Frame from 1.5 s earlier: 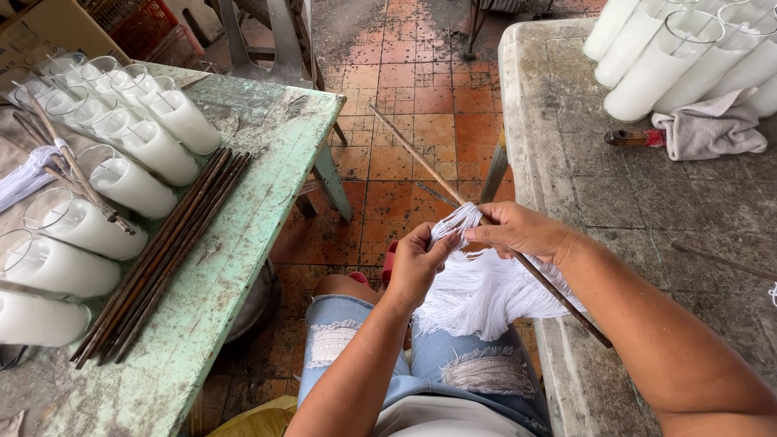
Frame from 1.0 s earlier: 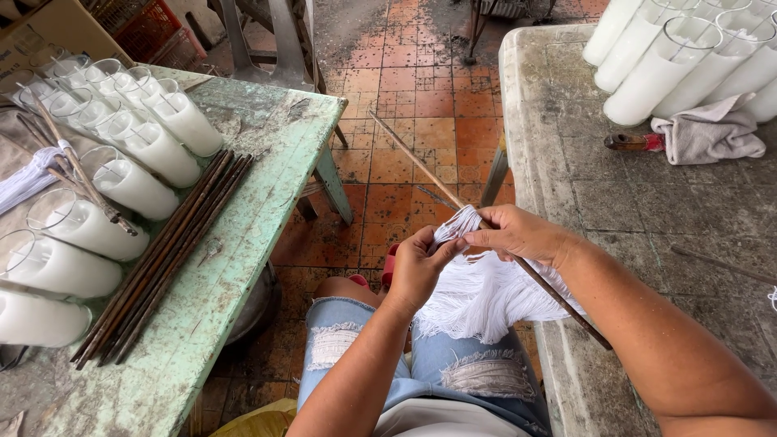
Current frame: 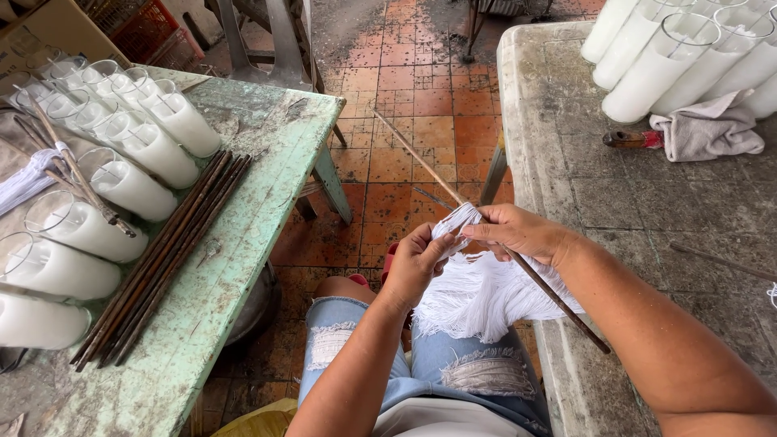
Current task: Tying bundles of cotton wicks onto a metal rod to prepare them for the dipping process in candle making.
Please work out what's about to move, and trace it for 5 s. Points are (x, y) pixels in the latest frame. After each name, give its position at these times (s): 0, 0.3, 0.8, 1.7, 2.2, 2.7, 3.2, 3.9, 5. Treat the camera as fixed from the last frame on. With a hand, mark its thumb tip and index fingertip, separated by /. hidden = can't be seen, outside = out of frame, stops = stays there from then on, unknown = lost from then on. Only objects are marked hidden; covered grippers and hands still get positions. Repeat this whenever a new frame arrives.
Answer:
wooden stick: (464, 203) (462, 203) (460, 205) (457, 205) (460, 202) (416, 220) outside hidden (60, 179)
small bundle of long white wicks: (456, 223) (456, 223) (454, 224) (453, 224) (447, 223) (433, 226) outside outside outside
thin dark metal rod: (430, 195) (430, 195) (430, 195) (430, 195) (430, 195) (430, 195) (453, 198) hidden (477, 186)
large bundle of white wicks: (482, 295) (482, 295) (482, 295) (482, 295) (482, 295) (482, 295) (482, 295) (482, 295) (421, 204)
left hand: (453, 233)/(451, 240) (450, 234)/(451, 243) (458, 242)/(451, 248) (459, 241)/(451, 250) (453, 233)/(435, 222) (469, 252)/(468, 261) outside (138, 139)/(123, 125) (340, 123)/(368, 145)
right hand: (459, 231)/(477, 235) (458, 230)/(477, 234) (454, 235)/(470, 238) (451, 235)/(466, 241) (462, 218)/(465, 230) (468, 210)/(457, 227) (484, 212)/(471, 217) (480, 224)/(464, 228) (457, 197)/(454, 157)

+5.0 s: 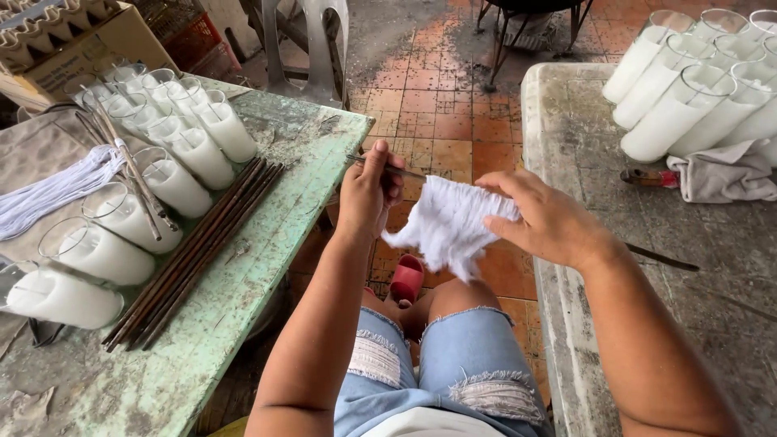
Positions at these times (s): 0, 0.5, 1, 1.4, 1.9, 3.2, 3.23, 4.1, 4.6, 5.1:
thin dark metal rod: (510, 210) (494, 226) (453, 216) (459, 223) (462, 225) (449, 209) (449, 209) (457, 209) (459, 208) (463, 206)
large bundle of white wicks: (452, 222) (455, 261) (424, 237) (416, 251) (451, 265) (457, 268) (457, 268) (465, 273) stops
left hand: (378, 142)/(402, 164) (398, 169)/(420, 178) (364, 170)/(391, 176) (374, 186)/(408, 183) (442, 206)/(457, 197) (444, 225)/(443, 218) (444, 224)/(444, 217) (444, 225)/(445, 229) (444, 220)/(449, 232) (463, 236)/(454, 233)
right hand: (485, 218)/(483, 180) (456, 219)/(463, 203) (453, 255)/(449, 187) (442, 235)/(444, 203) (443, 236)/(453, 215) (457, 219)/(459, 206) (457, 219)/(459, 206) (459, 234)/(460, 228) (460, 232)/(460, 235) (462, 225)/(465, 231)

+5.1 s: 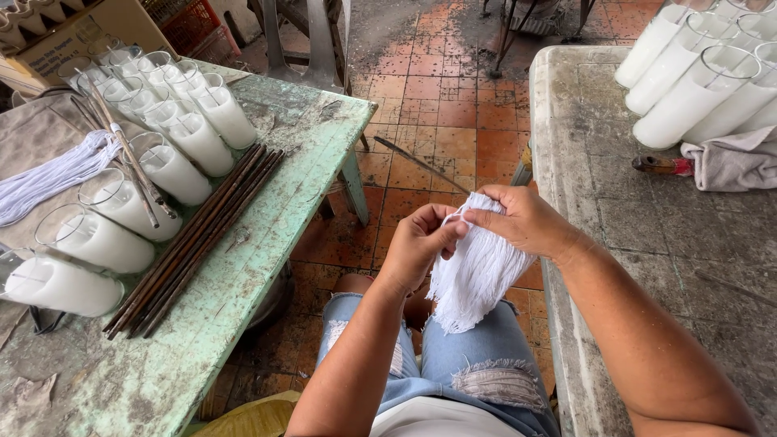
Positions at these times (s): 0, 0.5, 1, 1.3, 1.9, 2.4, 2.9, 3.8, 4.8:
thin dark metal rod: (471, 193) (439, 175) (430, 185) (433, 186) (435, 185) (433, 192) (436, 183) stops
large bundle of white wicks: (476, 265) (464, 247) (443, 254) (452, 255) (454, 254) (459, 259) (452, 253) stops
left hand: (469, 225)/(459, 222) (430, 212)/(433, 214) (410, 207)/(417, 211) (413, 209)/(421, 214) (416, 208)/(426, 216) (378, 184)/(386, 187) (422, 208)/(422, 203) (426, 213)/(420, 207) (402, 194)/(409, 208)
right hand: (468, 213)/(471, 220) (436, 197)/(440, 191) (427, 211)/(429, 211) (428, 209)/(431, 213) (432, 209)/(433, 212) (431, 218)/(436, 220) (435, 203)/(434, 196) (432, 201)/(433, 199) (434, 201)/(431, 202)

